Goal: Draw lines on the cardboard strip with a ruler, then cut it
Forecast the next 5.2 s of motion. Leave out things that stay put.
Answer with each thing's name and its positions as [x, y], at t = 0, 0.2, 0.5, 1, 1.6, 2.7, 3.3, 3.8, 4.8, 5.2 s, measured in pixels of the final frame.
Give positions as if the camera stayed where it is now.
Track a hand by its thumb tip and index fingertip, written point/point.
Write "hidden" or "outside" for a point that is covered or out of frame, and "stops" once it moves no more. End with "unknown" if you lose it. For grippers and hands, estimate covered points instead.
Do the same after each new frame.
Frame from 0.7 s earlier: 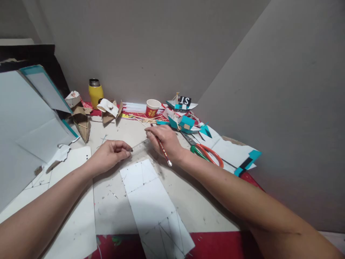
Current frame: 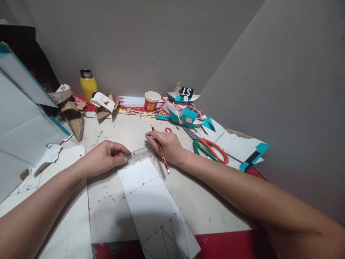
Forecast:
red pencil: [161, 150] [158, 150] [158, 150] [157, 148] [175, 157] stops
right hand: [148, 138]/[145, 140] [146, 139]/[143, 140] [146, 139]/[142, 139] [147, 137]/[142, 134] [145, 160]/[145, 159] [147, 161]/[150, 164] [146, 160]/[150, 163] [146, 160]/[150, 164] [145, 161]/[150, 163] [145, 158]/[149, 162]

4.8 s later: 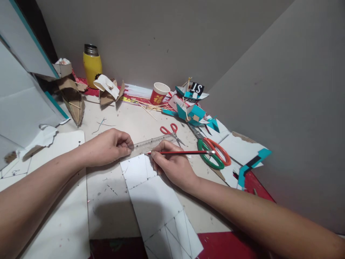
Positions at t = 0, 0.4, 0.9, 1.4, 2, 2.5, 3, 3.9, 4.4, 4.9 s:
red pencil: [180, 153] [182, 152] [193, 161] [197, 164] [196, 164] [195, 163] [194, 163] [182, 204] [167, 232] [168, 233]
right hand: [151, 154]/[156, 157] [152, 151]/[156, 155] [160, 146]/[151, 150] [163, 147]/[154, 152] [162, 147]/[154, 150] [160, 148]/[157, 147] [160, 148]/[157, 146] [153, 191]/[140, 189] [145, 234]/[134, 222] [145, 237]/[134, 221]

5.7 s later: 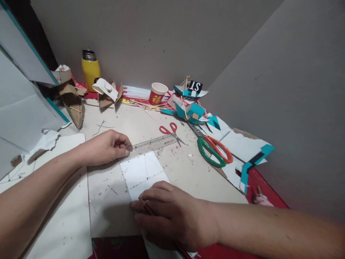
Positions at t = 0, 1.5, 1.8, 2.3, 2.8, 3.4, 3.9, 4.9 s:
red pencil: [166, 230] [165, 231] [165, 231] [166, 232] [166, 231] [165, 231] [165, 231] [152, 212]
right hand: [145, 234]/[135, 220] [145, 234]/[135, 219] [145, 234]/[135, 219] [145, 234]/[133, 220] [144, 232]/[135, 220] [145, 233]/[136, 220] [145, 232]/[135, 220] [153, 231]/[131, 222]

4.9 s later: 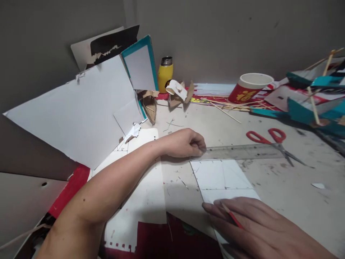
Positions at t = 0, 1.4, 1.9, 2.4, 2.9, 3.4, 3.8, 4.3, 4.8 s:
clear plastic ruler: [232, 153] [233, 149] [236, 150] stops
red pencil: [237, 222] outside outside hidden hidden hidden hidden hidden hidden
left hand: [202, 154]/[204, 155] [213, 154]/[207, 154] stops
right hand: [234, 243]/[209, 216] [262, 232]/[241, 199] [315, 234]/[294, 202] outside outside outside outside outside outside

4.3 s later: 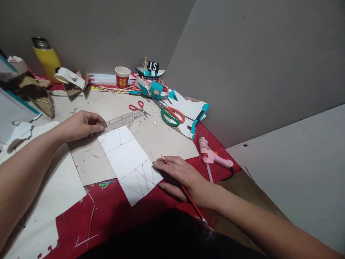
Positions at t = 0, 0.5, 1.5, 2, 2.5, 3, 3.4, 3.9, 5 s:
red pencil: [184, 190] [189, 189] [187, 193] [192, 197] [191, 199] [196, 192] [191, 186] [185, 172] [157, 98]
right hand: [161, 184]/[153, 167] [165, 183]/[157, 165] [164, 182]/[154, 171] [168, 184]/[156, 177] [168, 186]/[153, 180] [167, 175]/[157, 170] [165, 172]/[153, 167] [161, 161]/[150, 157] [131, 96]/[134, 98]

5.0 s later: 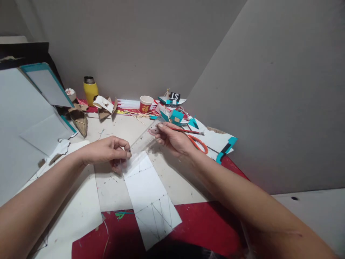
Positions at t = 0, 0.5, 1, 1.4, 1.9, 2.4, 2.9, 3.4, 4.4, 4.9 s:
clear plastic ruler: [138, 147] [129, 152] stops
red pencil: [182, 130] [168, 134] [173, 144] [172, 146] [171, 146] [172, 147] [171, 147] stops
left hand: [137, 160]/[125, 158] [131, 154]/[125, 152] [130, 159]/[124, 157] stops
right hand: [156, 124]/[159, 127] [147, 127]/[148, 131] [157, 133]/[155, 138] [155, 136]/[153, 140] stops

